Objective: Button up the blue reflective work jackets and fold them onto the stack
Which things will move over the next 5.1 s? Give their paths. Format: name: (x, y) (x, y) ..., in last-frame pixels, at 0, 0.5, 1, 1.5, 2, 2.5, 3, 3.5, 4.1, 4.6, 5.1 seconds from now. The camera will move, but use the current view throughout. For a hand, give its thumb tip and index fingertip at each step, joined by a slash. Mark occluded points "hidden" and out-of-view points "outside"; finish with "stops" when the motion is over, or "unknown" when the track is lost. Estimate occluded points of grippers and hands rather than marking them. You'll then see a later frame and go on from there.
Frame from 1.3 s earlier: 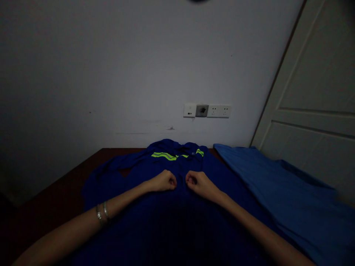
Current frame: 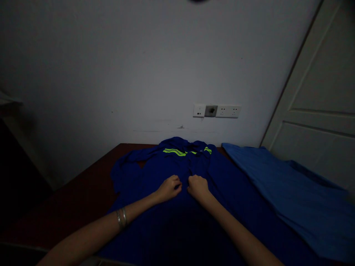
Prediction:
dark blue work jacket with reflective stripes: (189, 198) (188, 198) (189, 198) (188, 198) (188, 197) (190, 196) (191, 192) stops
left hand: (181, 186)/(183, 188) (181, 187)/(183, 188) (181, 186)/(184, 188) (181, 187)/(183, 189) (181, 187)/(183, 188) (183, 183)/(185, 184) (188, 178)/(190, 179) (189, 182)/(191, 182) (185, 172)/(186, 175) (190, 179)/(192, 179) (191, 183)/(194, 183)
right hand: (191, 186)/(190, 184) (196, 181)/(195, 179) (197, 181)/(194, 177) (201, 187)/(198, 185) (202, 186)/(197, 180) (204, 187)/(202, 182) (202, 177)/(200, 182) (199, 182)/(196, 182) (201, 179)/(204, 181) (196, 181)/(193, 177) (195, 179)/(192, 179)

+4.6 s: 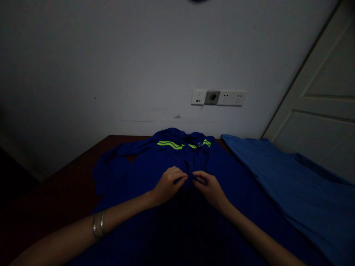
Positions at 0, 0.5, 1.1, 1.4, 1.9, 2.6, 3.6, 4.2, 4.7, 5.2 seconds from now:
left hand: (186, 178)/(189, 179) (187, 183)/(191, 183) (189, 185)/(191, 187) (187, 181)/(190, 182) (188, 181)/(192, 182) (187, 184)/(187, 183) (185, 181)/(186, 183) (183, 183)/(186, 183) (185, 183)/(188, 183) (188, 183)/(188, 183)
right hand: (194, 181)/(190, 176) (193, 178)/(189, 178) (194, 178)/(189, 178) (196, 177)/(192, 176) (194, 177)/(189, 176) (198, 182)/(190, 183) (191, 184)/(186, 183) stops

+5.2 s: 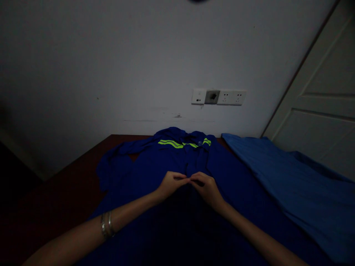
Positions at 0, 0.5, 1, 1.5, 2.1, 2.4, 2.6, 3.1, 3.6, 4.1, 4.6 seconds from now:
dark blue work jacket with reflective stripes: (188, 192) (188, 194) (187, 196) (187, 198) (186, 206) (186, 206) (186, 207) (187, 212) (187, 216) stops
left hand: (189, 180)/(189, 180) (186, 178)/(187, 179) (188, 180)/(182, 182) (182, 176)/(179, 177) (169, 223)/(177, 224) (172, 231)/(178, 222) (173, 230)/(176, 224) (177, 227)/(181, 226) (181, 225)/(186, 223) (182, 224)/(189, 220) (184, 219)/(188, 218)
right hand: (191, 182)/(188, 182) (191, 181)/(189, 182) (192, 185)/(188, 185) (192, 183)/(185, 181) (180, 225)/(178, 215) (179, 220)/(184, 222) (182, 219)/(190, 226) (204, 228)/(198, 216) (206, 224)/(204, 204) (202, 228)/(201, 207) (198, 228)/(196, 208)

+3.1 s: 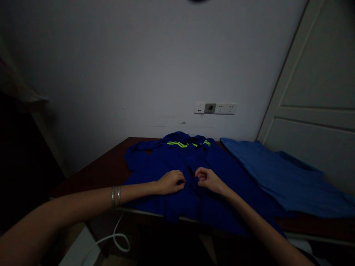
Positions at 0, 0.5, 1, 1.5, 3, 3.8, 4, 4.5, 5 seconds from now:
left hand: (184, 185)/(186, 186) (186, 181)/(189, 181) (187, 180)/(191, 179) (188, 178)/(191, 179) (187, 173)/(188, 166) (186, 175)/(186, 166) (186, 175)/(185, 167) (187, 174)/(188, 171) (183, 173)/(183, 170)
right hand: (200, 185)/(197, 178) (201, 179)/(201, 171) (198, 180)/(198, 171) (196, 180)/(195, 171) (193, 175)/(189, 171) (194, 176)/(189, 171) (193, 176)/(188, 174) (192, 178)/(188, 177) (195, 183)/(191, 181)

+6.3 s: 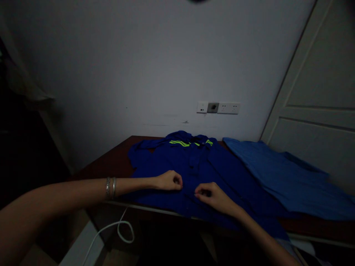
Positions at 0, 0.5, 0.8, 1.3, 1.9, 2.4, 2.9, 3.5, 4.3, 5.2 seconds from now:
left hand: (180, 189)/(181, 190) (184, 215)/(184, 211) (187, 195)/(191, 196) (189, 166)/(191, 164) (192, 166)/(191, 166) (194, 167)/(188, 162) (192, 168)/(188, 163) stops
right hand: (197, 195)/(195, 197) (204, 173)/(204, 173) (204, 170)/(204, 169) (203, 159)/(204, 159) (198, 163)/(199, 163) (198, 164)/(199, 164) (201, 163)/(197, 165) (198, 165)/(198, 162) (197, 165)/(195, 165) (196, 167)/(195, 163)

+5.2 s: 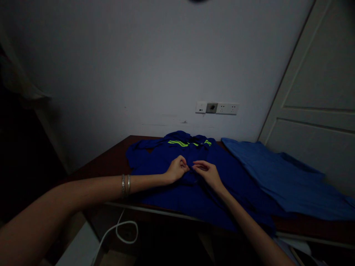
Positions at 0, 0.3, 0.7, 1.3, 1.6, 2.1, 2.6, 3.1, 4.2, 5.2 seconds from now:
dark blue work jacket with reflective stripes: (190, 174) (191, 174) (191, 175) (190, 175) (190, 175) (191, 176) (189, 174) (188, 169) (185, 165) (182, 156)
left hand: (189, 169)/(186, 164) (187, 170)/(186, 164) (189, 167)/(186, 162) (188, 169)/(191, 167) (191, 172)/(192, 169) (184, 178)/(189, 176) (145, 153)/(146, 153) (129, 168)/(136, 165) (130, 108)/(128, 109) (156, 101)/(155, 98)
right hand: (194, 168)/(193, 164) (193, 168)/(192, 163) (194, 169)/(193, 162) (194, 168)/(195, 166) (195, 168)/(195, 166) (193, 180)/(188, 181) (196, 211)/(187, 218) (182, 198)/(176, 205) (165, 146)/(162, 148) (174, 129)/(173, 125)

